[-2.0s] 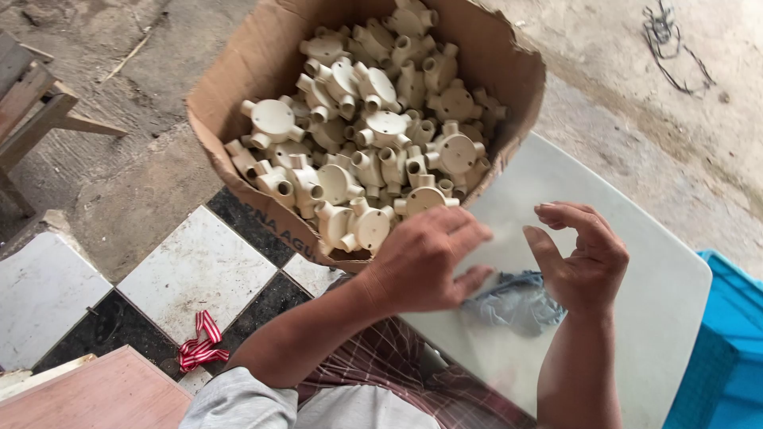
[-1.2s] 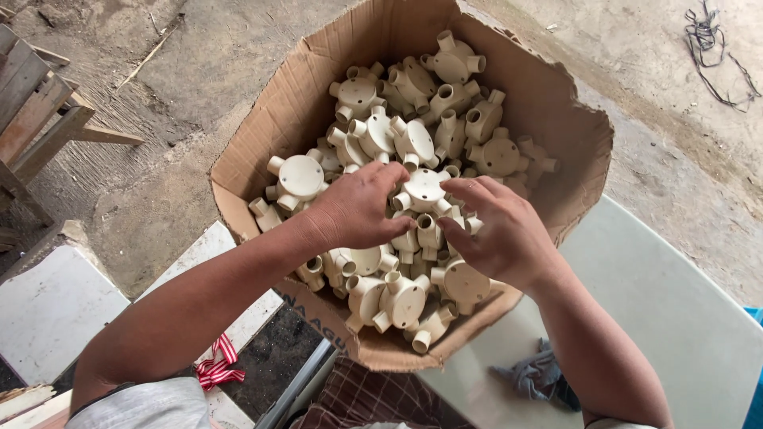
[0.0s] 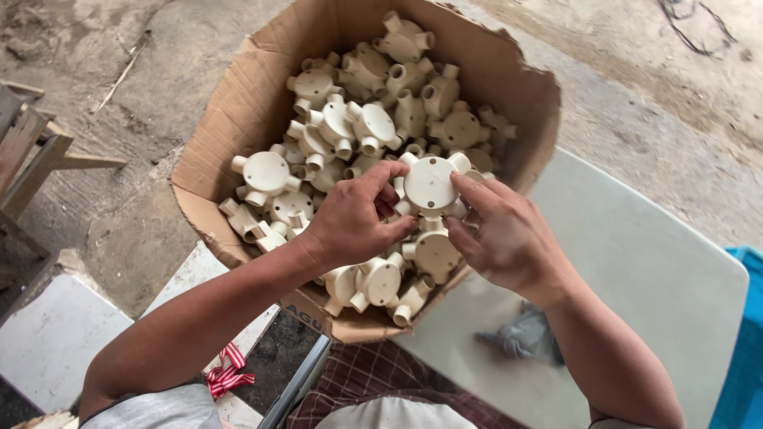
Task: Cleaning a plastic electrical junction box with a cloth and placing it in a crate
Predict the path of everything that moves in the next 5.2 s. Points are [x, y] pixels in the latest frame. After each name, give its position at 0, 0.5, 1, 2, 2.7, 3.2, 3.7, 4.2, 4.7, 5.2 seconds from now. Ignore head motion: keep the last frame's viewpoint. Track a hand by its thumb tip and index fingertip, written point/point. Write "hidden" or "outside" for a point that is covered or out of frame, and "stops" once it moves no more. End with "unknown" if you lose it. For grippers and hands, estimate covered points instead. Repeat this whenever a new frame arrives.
white four-way plastic junction box: [430, 185] [591, 285] [611, 327] [569, 315] [565, 319] [570, 296] [567, 305] [573, 291] stops
blue-grey cloth: [525, 336] [525, 336] [525, 336] [583, 362] [547, 354] [565, 339] [561, 341] [561, 334] stops
left hand: [409, 220]/[407, 173] [560, 344]/[581, 265] [593, 364]/[606, 306] [551, 330]/[580, 298] [545, 332]/[574, 298] [563, 316]/[584, 277] [560, 324]/[584, 289] [565, 313]/[584, 276] [557, 319]/[597, 276] [559, 321]/[590, 279]
right hand: [447, 224]/[447, 179] [598, 339]/[629, 292] [613, 367]/[640, 339] [644, 413]/[656, 411] [584, 354]/[591, 337] [595, 309]/[598, 287] [581, 312]/[589, 296] [585, 314]/[590, 298] [582, 315]/[585, 300] [575, 316]/[577, 303]

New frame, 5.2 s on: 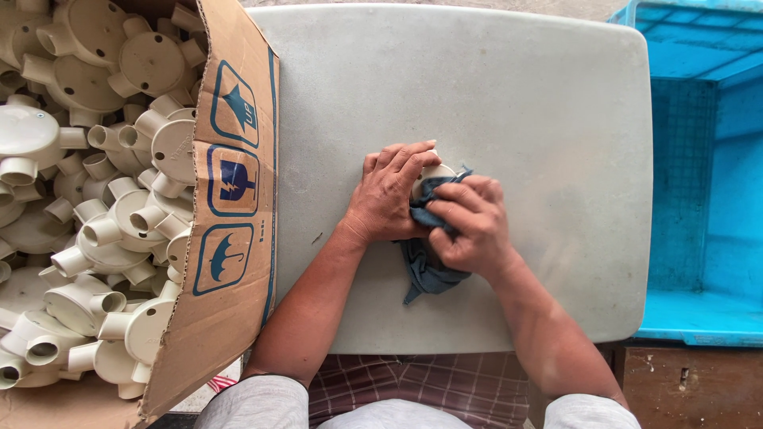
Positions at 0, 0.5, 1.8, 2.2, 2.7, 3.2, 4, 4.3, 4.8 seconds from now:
blue-grey cloth: [433, 248] [431, 247] [438, 248] [436, 250] [438, 246] [438, 250] [436, 255] [440, 261] [439, 263]
left hand: [433, 231]/[439, 166] [428, 220]/[435, 158] [439, 227]/[436, 158] [434, 232]/[437, 158] [436, 225]/[429, 156] [420, 231]/[431, 144] [431, 221]/[434, 155] [428, 235]/[434, 159] [419, 231]/[431, 166]
right hand: [433, 224]/[427, 209] [423, 226]/[426, 213] [451, 186]/[448, 168] [447, 191]/[443, 173] [446, 189]/[442, 171] [448, 188]/[442, 172] [431, 214]/[422, 199] [451, 193]/[444, 179] [443, 192]/[441, 172]

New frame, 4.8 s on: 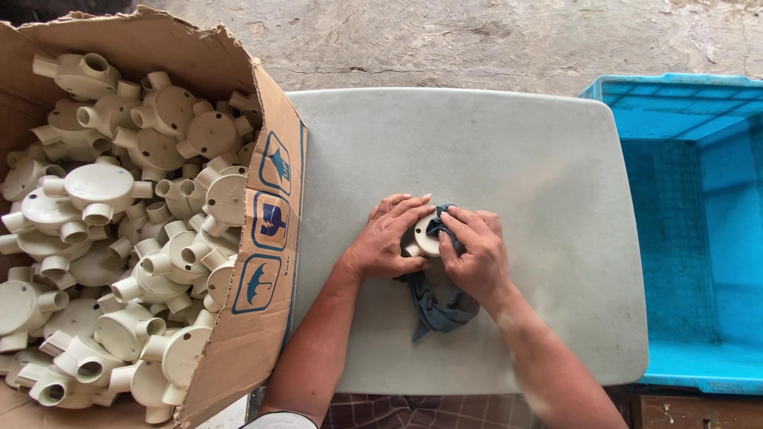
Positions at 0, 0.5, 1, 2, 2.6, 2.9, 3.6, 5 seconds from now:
white four-way plastic junction box: [429, 235] [431, 232] [431, 232] [437, 231] [434, 232] [431, 229] [432, 233] [428, 214]
left hand: [424, 270]/[433, 213] [424, 271]/[431, 203] [432, 274]/[438, 210] [427, 277]/[434, 210] [431, 271]/[420, 222] [433, 272]/[431, 211] [424, 279]/[432, 203] [433, 249]/[417, 194]
right hand: [444, 234]/[441, 217] [441, 234]/[438, 222] [437, 237]/[437, 229] [443, 231]/[446, 222] [440, 232]/[445, 222] [433, 239]/[436, 229] [447, 229]/[450, 220] [423, 258]/[429, 225]

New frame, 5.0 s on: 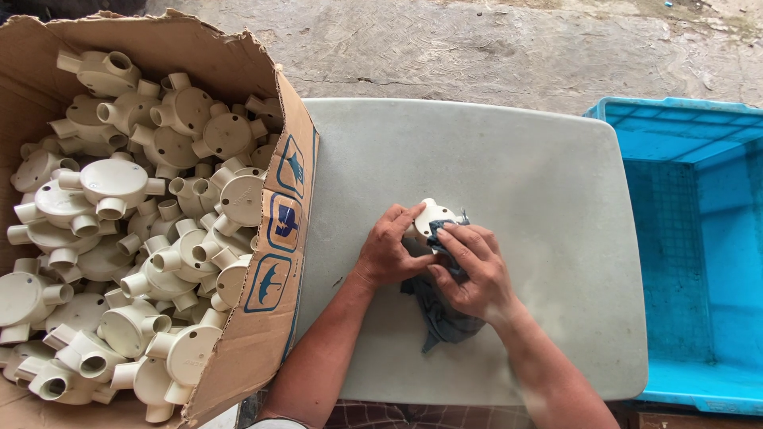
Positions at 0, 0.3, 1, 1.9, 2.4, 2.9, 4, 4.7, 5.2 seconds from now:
white four-way plastic junction box: [435, 224] [432, 233] [444, 234] [444, 233] [444, 242] [443, 230] [445, 224] [436, 237] [442, 236]
left hand: [440, 258]/[425, 204] [442, 264]/[432, 213] [448, 253]/[444, 217] [442, 250]/[440, 226] [455, 251]/[449, 227] [438, 249]/[447, 222] [443, 248]/[447, 215] [443, 246]/[432, 220] [444, 249]/[446, 236]
right hand: [431, 266]/[438, 234] [440, 254]/[454, 225] [451, 242]/[474, 225] [434, 254]/[441, 235] [450, 244]/[465, 241] [441, 247]/[441, 234] [445, 250]/[448, 228] [463, 236]/[468, 229] [457, 240]/[453, 232]

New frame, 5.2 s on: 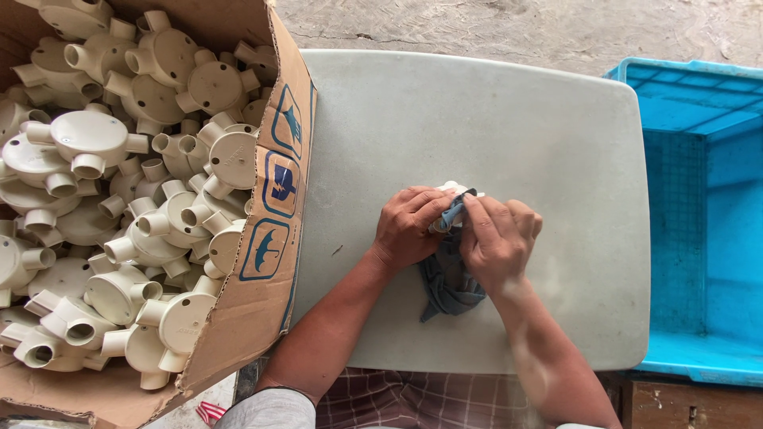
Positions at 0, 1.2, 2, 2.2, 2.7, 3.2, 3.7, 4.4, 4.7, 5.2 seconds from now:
white four-way plastic junction box: [451, 203] [437, 203] [437, 199] [437, 197] [442, 204] [441, 198] [433, 197] [436, 204] stops
left hand: [452, 217]/[456, 203] [440, 255]/[442, 181] [438, 247]/[441, 173] [434, 245]/[440, 175] [434, 245]/[442, 177] [433, 244]/[443, 175] [433, 243]/[440, 178] [431, 246]/[437, 172] [433, 245]/[437, 176] [431, 245]/[435, 170]
right hand: [468, 207]/[464, 198] [452, 229]/[440, 204] [459, 228]/[442, 209] [432, 240]/[429, 222] [459, 225]/[454, 201] [433, 239]/[422, 218] [425, 231]/[425, 207] [439, 216]/[444, 200] [442, 213]/[448, 197] [439, 209]/[441, 193]

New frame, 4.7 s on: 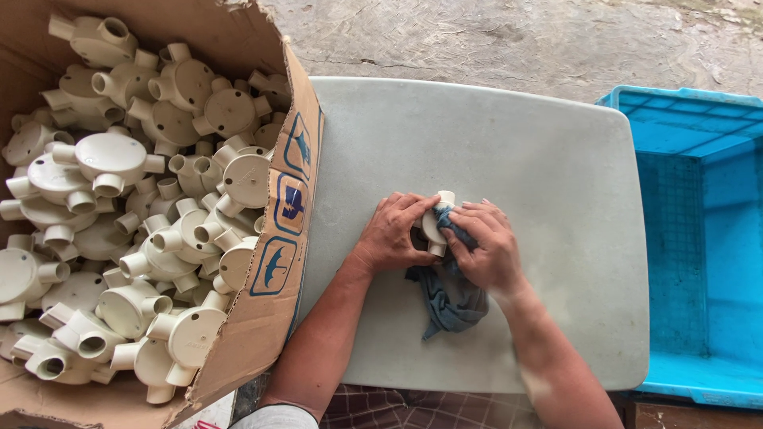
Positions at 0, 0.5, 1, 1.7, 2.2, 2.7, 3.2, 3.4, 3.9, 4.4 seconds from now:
white four-way plastic junction box: [439, 222] [437, 227] [436, 223] [442, 222] [438, 219] [449, 220] [448, 215] [453, 219] [437, 202] [449, 217]
left hand: [435, 263]/[439, 196] [433, 263]/[436, 191] [433, 264]/[437, 193] [430, 257]/[437, 194] [430, 256]/[433, 192] [435, 258]/[445, 200] [443, 248]/[443, 196] [443, 253]/[449, 199] [444, 241]/[430, 180] [450, 258]/[440, 189]
right hand: [443, 232]/[449, 217] [440, 229]/[443, 213] [422, 237]/[425, 219] [433, 271]/[431, 264] [487, 250]/[482, 241] [472, 269]/[468, 264] [464, 244]/[463, 238] [473, 238]/[474, 232] [467, 238]/[470, 229] [455, 250]/[474, 210]

